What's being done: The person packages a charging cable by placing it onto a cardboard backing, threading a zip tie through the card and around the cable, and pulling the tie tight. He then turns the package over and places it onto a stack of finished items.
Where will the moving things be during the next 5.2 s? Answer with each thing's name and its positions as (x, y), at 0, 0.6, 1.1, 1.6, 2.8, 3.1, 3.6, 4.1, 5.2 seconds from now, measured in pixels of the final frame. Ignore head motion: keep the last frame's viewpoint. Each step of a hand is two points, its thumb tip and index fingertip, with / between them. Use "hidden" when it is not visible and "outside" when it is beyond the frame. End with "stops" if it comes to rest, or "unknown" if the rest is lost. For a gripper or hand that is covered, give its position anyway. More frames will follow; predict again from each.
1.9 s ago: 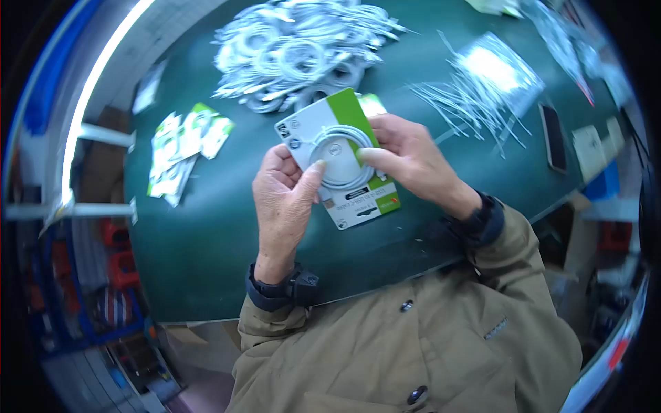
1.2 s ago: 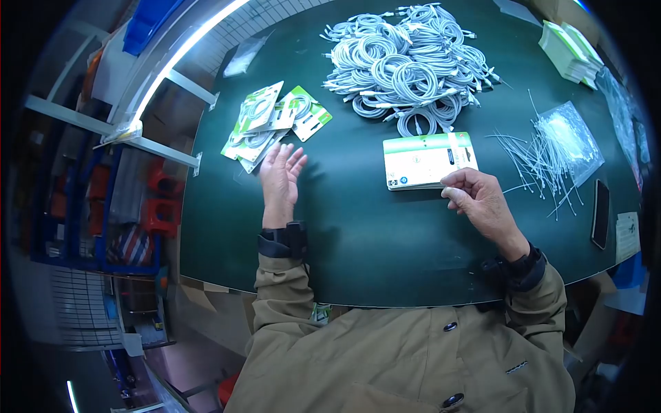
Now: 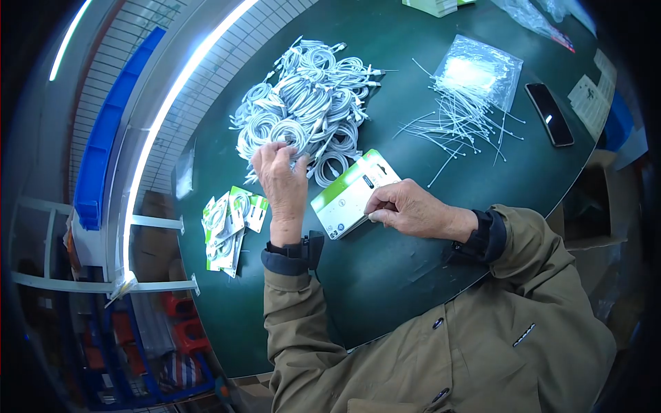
coiled white charging cable: (286, 142) (349, 175) (369, 164) (337, 203) (343, 230) (355, 233) (365, 235) (373, 244) (357, 213)
left hand: (304, 159)/(294, 152) (358, 205)/(356, 189) (374, 226)/(367, 210) (296, 218)/(316, 191) (303, 212)/(332, 202) (355, 231)/(350, 209) (359, 230)/(359, 212) (370, 231)/(369, 218) (373, 231)/(342, 201)
right hand: (375, 216)/(370, 213) (372, 190)/(364, 193) (391, 149)/(374, 147) (346, 186)/(353, 208) (351, 213)/(344, 227) (356, 218)/(372, 235) (361, 234)/(375, 240) (377, 248)/(389, 252) (368, 207)/(375, 226)

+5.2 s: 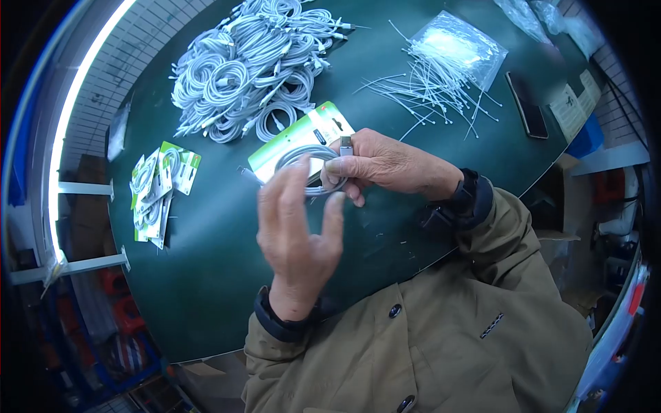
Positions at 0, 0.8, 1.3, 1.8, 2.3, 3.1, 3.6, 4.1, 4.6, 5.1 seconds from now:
coiled white charging cable: (310, 170) (326, 141) (352, 125) (388, 171) (348, 182) (315, 145) (319, 130) (317, 133) (337, 99) (337, 100)
green and white cardboard backing card: (301, 144) (301, 144) (301, 144) (301, 144) (301, 144) (301, 144) (301, 144) (301, 144) (301, 144) (314, 147)
left hand: (329, 195)/(295, 151) (335, 175)/(345, 164) (345, 170)/(365, 157) (395, 186)/(403, 184) (341, 228)/(357, 219) (314, 180)/(318, 174) (315, 158)/(321, 153) (318, 165)/(322, 158) (305, 173)/(296, 146) (309, 189)/(285, 130)
right hand: (326, 163)/(330, 189) (346, 140)/(321, 115) (359, 176)/(340, 156) (392, 194)/(381, 173) (379, 210)/(371, 193) (343, 170)/(318, 159) (343, 152)/(323, 143) (337, 152)/(325, 143) (352, 127)/(344, 115) (350, 127)/(342, 114)

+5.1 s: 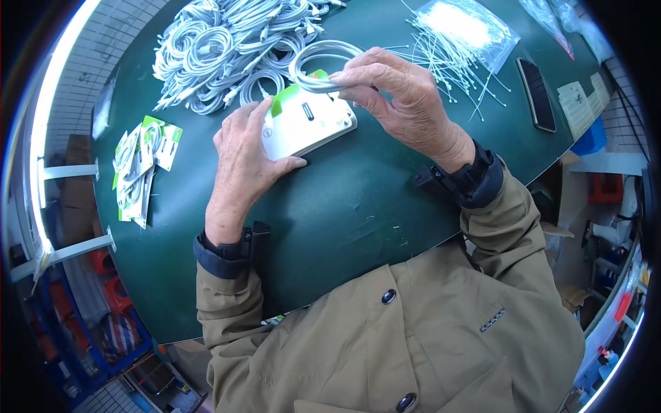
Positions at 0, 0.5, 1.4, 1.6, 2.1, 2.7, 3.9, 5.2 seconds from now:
coiled white charging cable: (328, 66) (333, 58) (297, 129) (292, 139) (282, 205) (267, 138) (282, 144) (278, 145)
green and white cardboard backing card: (303, 119) (288, 107) (317, 175) (297, 196) (299, 229) (272, 153) (293, 157) (283, 149)
left hand: (296, 164)/(271, 100) (266, 134)/(263, 115) (307, 192)/(302, 184) (322, 232)/(322, 208) (286, 233)/(297, 216) (281, 183)/(290, 152) (274, 148)/(282, 143) (272, 149)/(267, 136)
right hand: (343, 97)/(334, 82) (349, 88)/(342, 71) (320, 154)/(306, 143) (318, 164)/(303, 153) (318, 224)/(296, 228) (303, 170)/(284, 164) (306, 169)/(293, 162) (305, 168)/(281, 157)

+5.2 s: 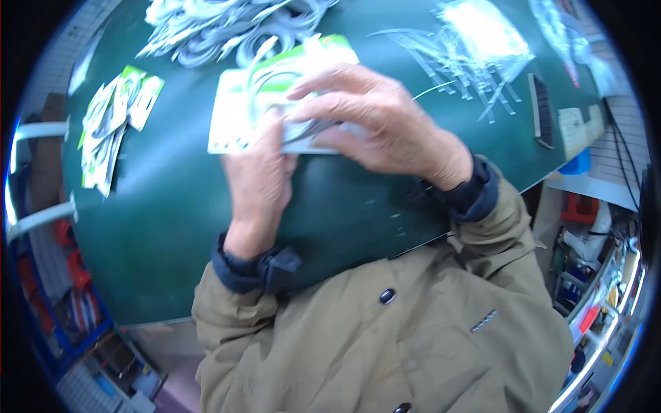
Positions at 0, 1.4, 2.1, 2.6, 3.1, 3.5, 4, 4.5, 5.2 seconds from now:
coiled white charging cable: (287, 103) (263, 122) (368, 191) (463, 255) (473, 269) (473, 267) (472, 265) (336, 149) (272, 69)
green and white cardboard backing card: (284, 112) (259, 116) (345, 175) (382, 225) (392, 241) (391, 239) (392, 236) (303, 126) (282, 73)
white zip tie: hidden (403, 22) (360, 46) (375, 90) (384, 143) (377, 156) (374, 184) (345, 163) (307, 138)
left hand: (276, 108)/(269, 94) (250, 133)/(242, 121) (336, 185)/(334, 148) (347, 223)/(372, 189) (355, 243)/(385, 213) (353, 241)/(383, 211) (360, 234)/(377, 204) (319, 158)/(304, 133) (263, 81)/(248, 68)
right hand: (319, 134)/(296, 115) (408, 36)/(407, 35) (361, 57)/(362, 57) (373, 96)/(378, 90) (373, 167)/(384, 149) (374, 171)/(382, 158) (377, 198)/(377, 183) (420, 31)/(417, 1) (319, 133)/(307, 123)

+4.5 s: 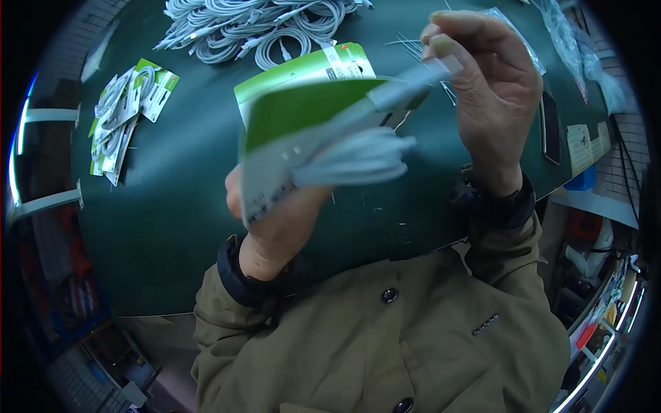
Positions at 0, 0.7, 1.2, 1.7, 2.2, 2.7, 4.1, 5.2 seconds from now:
coiled white charging cable: (351, 157) (293, 74) (289, 77) (307, 85) (312, 77) (307, 76) (331, 86) (311, 85)
green and white cardboard backing card: (320, 132) (302, 79) (290, 81) (297, 88) (303, 84) (299, 78) (323, 89) (303, 87)
white zip tie: (360, 172) (324, 144) (320, 169) (338, 153) (338, 155) (336, 177) (341, 101) (327, 130)
left hand: (334, 165)/(321, 139) (284, 86)/(269, 71) (281, 85)/(259, 75) (287, 88)/(266, 73) (293, 90)/(272, 66) (284, 89)/(273, 67) (317, 97)/(305, 81) (298, 95)/(273, 73)
right hand: (439, 48)/(438, 18) (336, 140)/(325, 130) (332, 157)/(320, 148) (329, 136)/(329, 130) (333, 137)/(338, 131) (327, 157)/(336, 152) (340, 104)/(348, 92) (347, 144)/(322, 128)

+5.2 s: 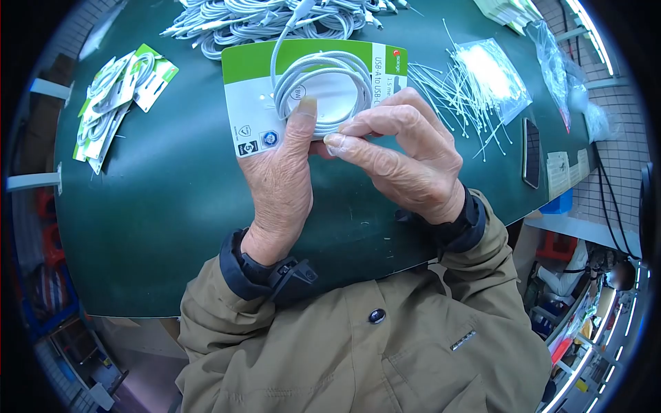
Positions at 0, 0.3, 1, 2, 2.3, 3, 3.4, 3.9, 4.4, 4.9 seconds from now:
coiled white charging cable: (323, 94) (321, 93) (324, 95) (333, 98) (337, 101) (345, 111) (367, 128) (370, 130) (375, 134) (376, 143)
green and white cardboard backing card: (315, 95) (312, 94) (314, 94) (323, 97) (329, 101) (350, 102) (362, 119) (367, 120) (371, 119) (369, 129)
white zip tie: (336, 139) (337, 144) (338, 146) (335, 144) (340, 141) (341, 148) (352, 165) (355, 166) (360, 166) (354, 174)
left hand: (311, 102)/(287, 76) (306, 99)/(295, 87) (310, 101)/(299, 89) (317, 107)/(310, 98) (324, 111)/(310, 100) (328, 117)/(311, 86) (350, 131)/(336, 98) (356, 133)/(342, 104) (356, 133)/(347, 115) (360, 140)/(351, 119)
right hand: (351, 156)/(335, 136) (354, 141)/(345, 128) (355, 134)/(345, 129) (352, 142)/(341, 130) (356, 136)/(346, 129) (425, 67)/(411, 60) (399, 158)/(382, 141) (394, 176)/(381, 145) (403, 165)/(388, 150) (399, 179)/(384, 150)

